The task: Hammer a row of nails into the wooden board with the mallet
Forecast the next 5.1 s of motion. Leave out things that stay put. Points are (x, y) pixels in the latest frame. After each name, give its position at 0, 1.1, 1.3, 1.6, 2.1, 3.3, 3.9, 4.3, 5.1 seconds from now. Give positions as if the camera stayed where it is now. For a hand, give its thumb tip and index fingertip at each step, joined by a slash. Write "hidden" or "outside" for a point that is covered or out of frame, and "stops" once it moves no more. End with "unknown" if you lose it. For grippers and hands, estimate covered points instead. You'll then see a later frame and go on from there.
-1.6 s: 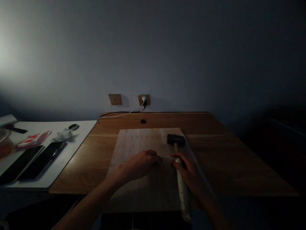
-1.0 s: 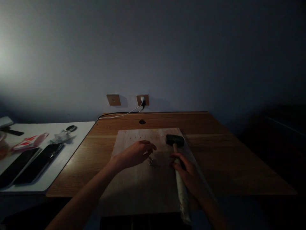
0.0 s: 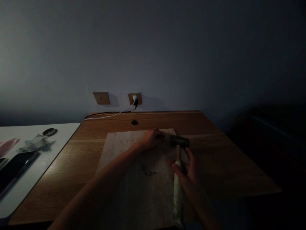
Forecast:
black-headed mallet with pale handle: (178, 169) (177, 169) (176, 168) (176, 168) (175, 167) (175, 165) (179, 161) (176, 157) (178, 156)
right hand: (174, 162)/(186, 149) (172, 163)/(180, 153) (172, 162)/(179, 152) (172, 163)/(178, 152) (171, 162)/(173, 154) (171, 160)/(178, 151) (177, 152)/(176, 156) (168, 150)/(169, 147) (170, 153)/(171, 152)

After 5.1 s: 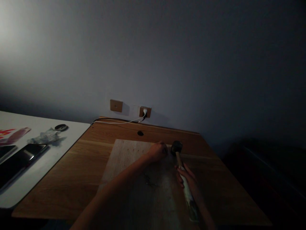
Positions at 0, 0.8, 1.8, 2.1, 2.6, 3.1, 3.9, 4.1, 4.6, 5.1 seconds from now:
left hand: (165, 154)/(167, 152) (165, 155)/(167, 152) (165, 153)/(166, 152) (165, 153)/(167, 152) (165, 154)/(167, 153) (165, 153)/(167, 153) (165, 154)/(167, 153) (165, 154)/(166, 152) (163, 153)/(165, 151) (144, 180)/(148, 174)
right hand: (175, 167)/(175, 167) (175, 169)/(172, 169) (174, 170)/(171, 164) (174, 170)/(171, 165) (174, 170)/(172, 163) (173, 170)/(171, 163) (173, 170)/(171, 165) (173, 170)/(170, 166) (173, 170)/(171, 165) (173, 170)/(172, 162)

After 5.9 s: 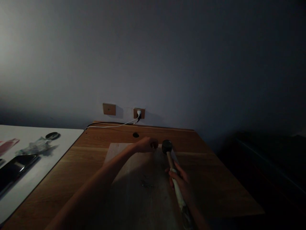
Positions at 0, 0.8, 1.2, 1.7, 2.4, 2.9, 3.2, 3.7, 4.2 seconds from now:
left hand: (152, 151)/(155, 150) (152, 153)/(157, 152) (153, 154)/(158, 147) (153, 153)/(158, 144) (153, 153)/(158, 144) (153, 153)/(158, 143) (153, 153)/(158, 144) (153, 153)/(157, 144) (146, 174)/(150, 169)

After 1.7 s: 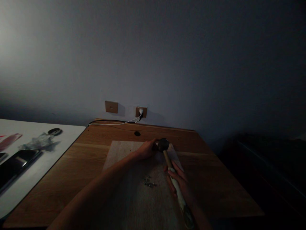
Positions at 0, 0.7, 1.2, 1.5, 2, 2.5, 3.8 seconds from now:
left hand: (155, 152)/(160, 143) (155, 152)/(160, 143) (155, 152)/(160, 142) (154, 152)/(160, 143) (154, 152)/(159, 143) (148, 172)/(152, 167) (148, 152)/(152, 151)

